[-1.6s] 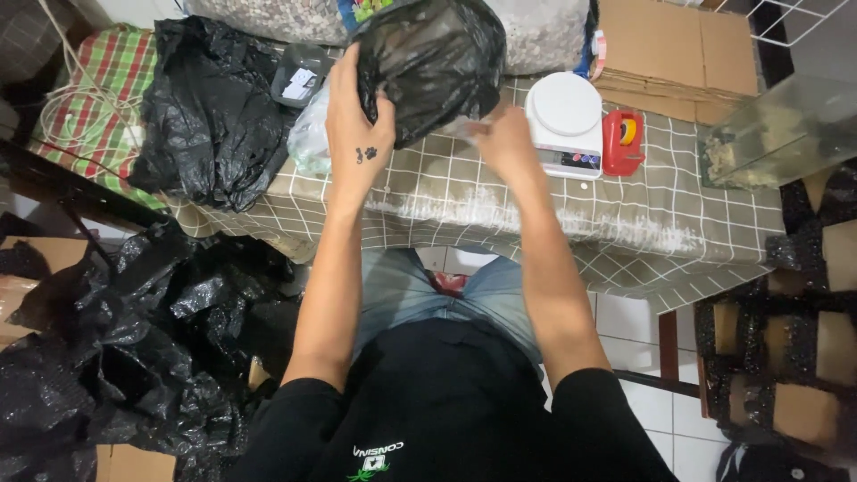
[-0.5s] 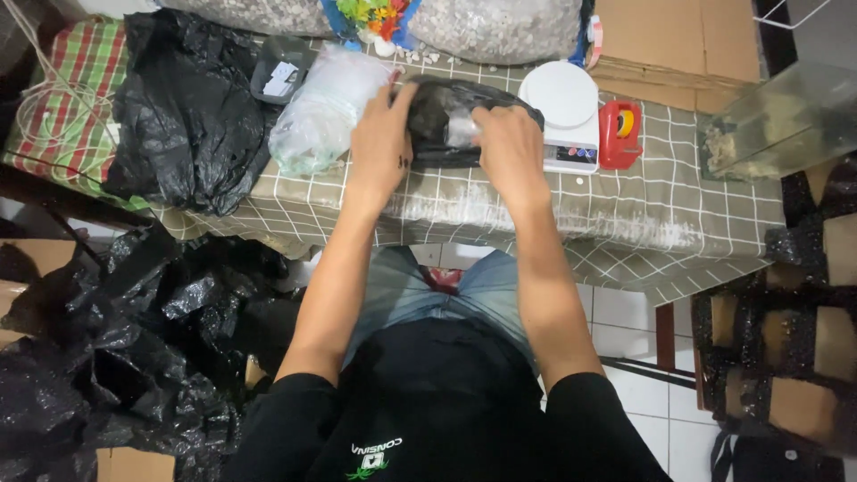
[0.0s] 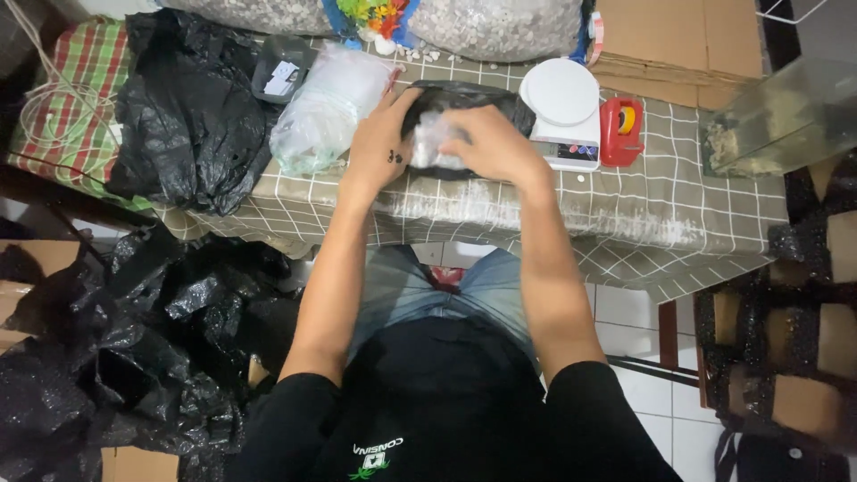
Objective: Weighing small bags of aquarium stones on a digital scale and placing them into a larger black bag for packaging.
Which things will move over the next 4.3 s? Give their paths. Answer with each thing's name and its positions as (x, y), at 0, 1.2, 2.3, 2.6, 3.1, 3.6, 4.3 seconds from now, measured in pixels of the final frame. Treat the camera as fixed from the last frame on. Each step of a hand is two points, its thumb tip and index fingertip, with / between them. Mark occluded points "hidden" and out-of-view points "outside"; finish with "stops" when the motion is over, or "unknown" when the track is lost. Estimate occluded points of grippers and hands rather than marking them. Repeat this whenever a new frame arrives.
black plastic carrier bag: (475, 110) (446, 119) (462, 124) (462, 115) (478, 100) stops
small clear bag of stones: (437, 142) (459, 126) (460, 132) (465, 132) (469, 131) (467, 134) (461, 120)
left hand: (401, 133)/(422, 90) (438, 133)/(445, 115) (433, 143)/(442, 120) (433, 145)/(446, 129) (417, 146)/(448, 124) (425, 145)/(449, 123) (445, 106)/(433, 88)
right hand: (441, 150)/(451, 156) (463, 134)/(466, 111) (457, 151)/(472, 121) (459, 154)/(474, 98) (462, 150)/(490, 106) (461, 149)/(485, 125) (473, 144)/(487, 114)

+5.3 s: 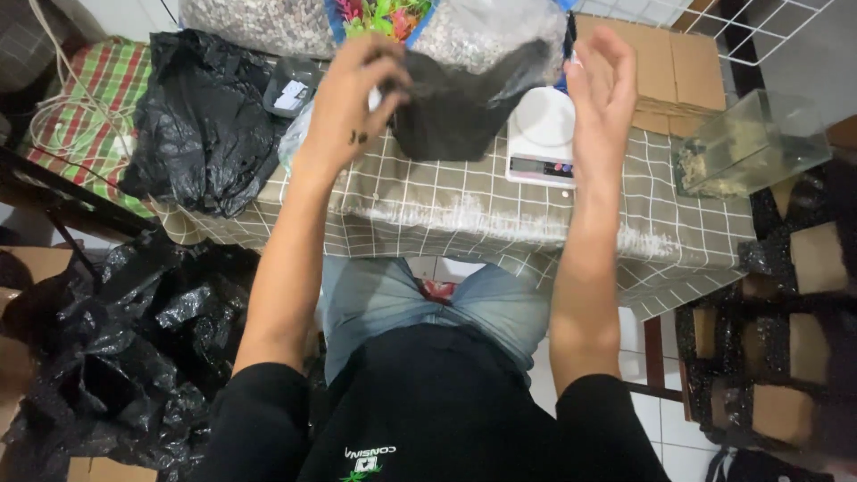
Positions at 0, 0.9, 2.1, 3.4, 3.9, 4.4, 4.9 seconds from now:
black plastic carrier bag: (458, 107) (466, 89) (490, 109) (484, 109) stops
left hand: (405, 94)/(401, 85) (425, 114)/(405, 105) (414, 125)/(416, 122) (416, 125)/(405, 130) (411, 124)/(410, 106) (438, 138)/(423, 119) (434, 123)/(422, 109)
right hand: (568, 65)/(597, 35) (497, 100)/(514, 80) (485, 132)/(496, 135) (508, 148)/(520, 126) (508, 152)/(517, 142) (478, 137)/(481, 131) (477, 136)/(480, 132)

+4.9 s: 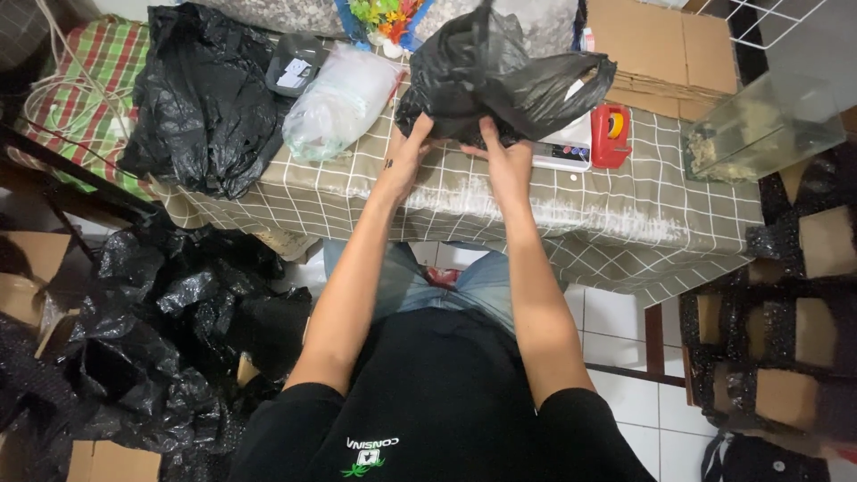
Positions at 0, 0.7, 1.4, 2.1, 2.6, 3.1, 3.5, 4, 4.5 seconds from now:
black plastic carrier bag: (490, 86) (492, 91) (481, 69) (465, 88) (476, 80) (469, 92) (472, 82) (479, 89) (453, 80)
left hand: (441, 103)/(428, 90) (434, 114)/(439, 112) (437, 103)/(438, 106) (430, 118)/(426, 102) (422, 104)/(427, 100) (388, 105)/(396, 116) (400, 97)/(408, 89) (446, 125)/(437, 101) (422, 104)/(410, 89)
right hand: (485, 118)/(487, 115) (479, 119)/(468, 157) (468, 131)/(475, 104) (462, 139)/(460, 123) (460, 131)/(458, 112) (457, 136)/(456, 120) (463, 123)/(446, 129) (459, 132)/(457, 119) (502, 97)/(501, 89)

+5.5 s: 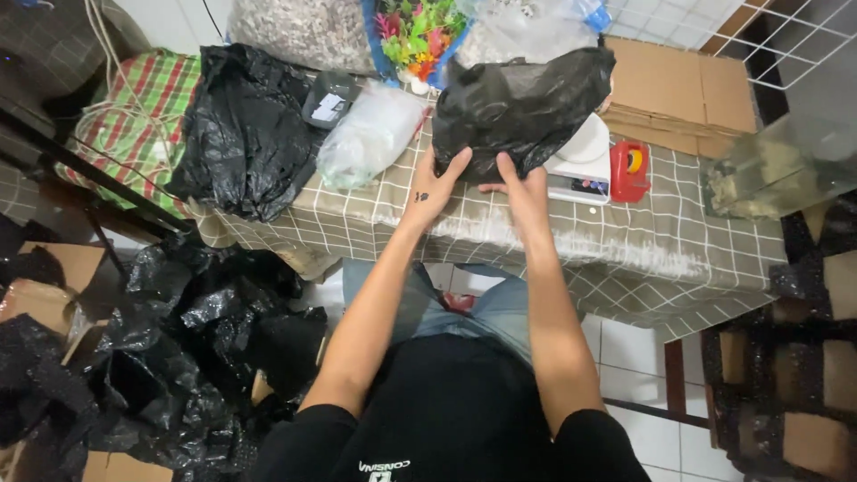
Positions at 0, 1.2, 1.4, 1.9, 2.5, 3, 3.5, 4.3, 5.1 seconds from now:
black plastic carrier bag: (509, 118) (510, 122) (525, 113) (519, 107) (507, 122) (494, 118) (451, 94) (507, 87) (532, 90)
left hand: (477, 143)/(462, 127) (419, 51)/(381, 20) (482, 135)/(450, 114) (479, 143)/(474, 134) (467, 139)/(472, 134) (442, 140)/(428, 119) (426, 127)/(403, 114) (500, 118)/(467, 104) (488, 150)/(474, 106)
right hand: (499, 152)/(500, 147) (519, 160)/(512, 165) (529, 158)/(517, 159) (531, 150)/(518, 149) (542, 153)/(523, 145) (540, 156)/(556, 149) (482, 136)/(489, 113) (493, 145)/(529, 121) (516, 134)/(532, 117)

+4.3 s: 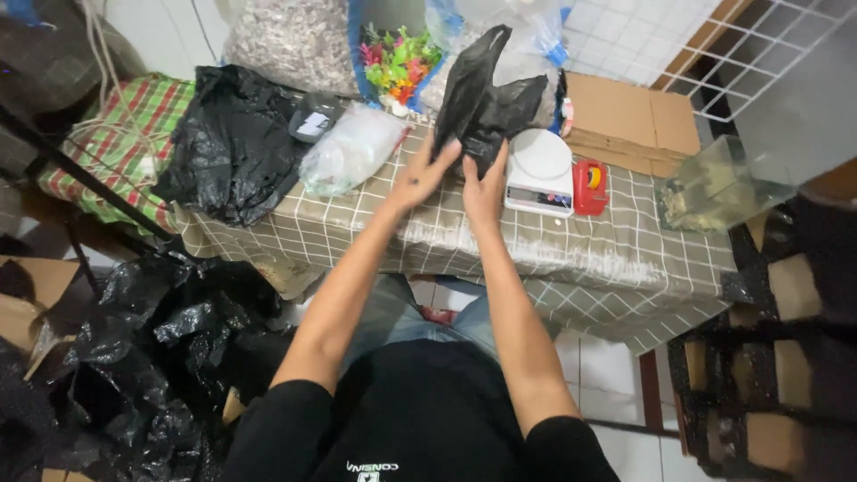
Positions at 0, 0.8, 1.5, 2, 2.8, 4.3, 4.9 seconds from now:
black plastic carrier bag: (482, 107) (505, 111) (500, 115) (501, 125) (491, 126) stops
left hand: (475, 131)/(447, 121) (465, 163)/(453, 123) (463, 166)/(460, 144) (458, 169)/(458, 153) (458, 171)/(458, 146) (458, 153)/(466, 148) (450, 144)/(455, 134)
right hand: (470, 159)/(503, 139) (491, 150)/(506, 136) (478, 157)/(492, 136) (482, 157)/(492, 138) (501, 148)/(571, 135) (515, 121)/(509, 113) (472, 156)/(484, 150)

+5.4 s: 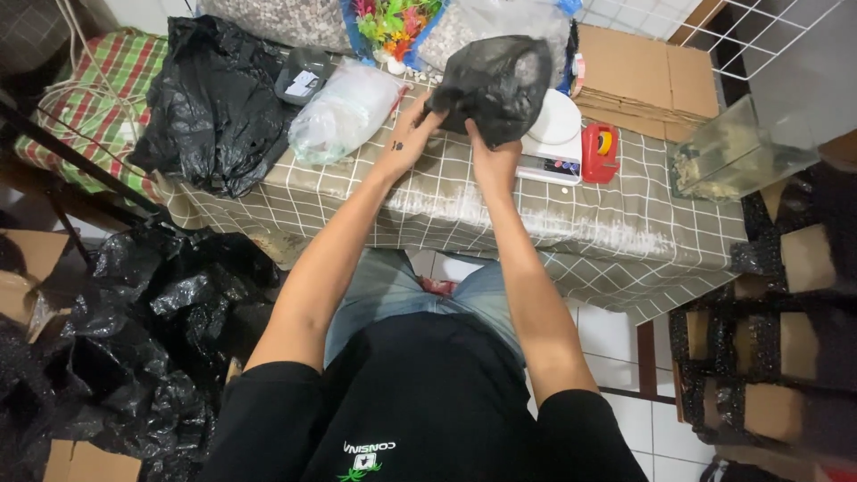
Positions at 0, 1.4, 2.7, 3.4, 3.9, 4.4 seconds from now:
black plastic carrier bag: (493, 88) (480, 93) (473, 102) (482, 104) (476, 106) (466, 107)
left hand: (444, 105)/(455, 89) (453, 116)/(457, 109) (447, 105)/(440, 101) (455, 117)/(457, 133) (456, 114)/(436, 137) (462, 121)/(454, 95)
right hand: (470, 119)/(479, 119) (509, 117)/(533, 103) (493, 115)/(506, 98) (514, 118)/(520, 109) (480, 117)/(493, 107) (484, 119)/(486, 118)

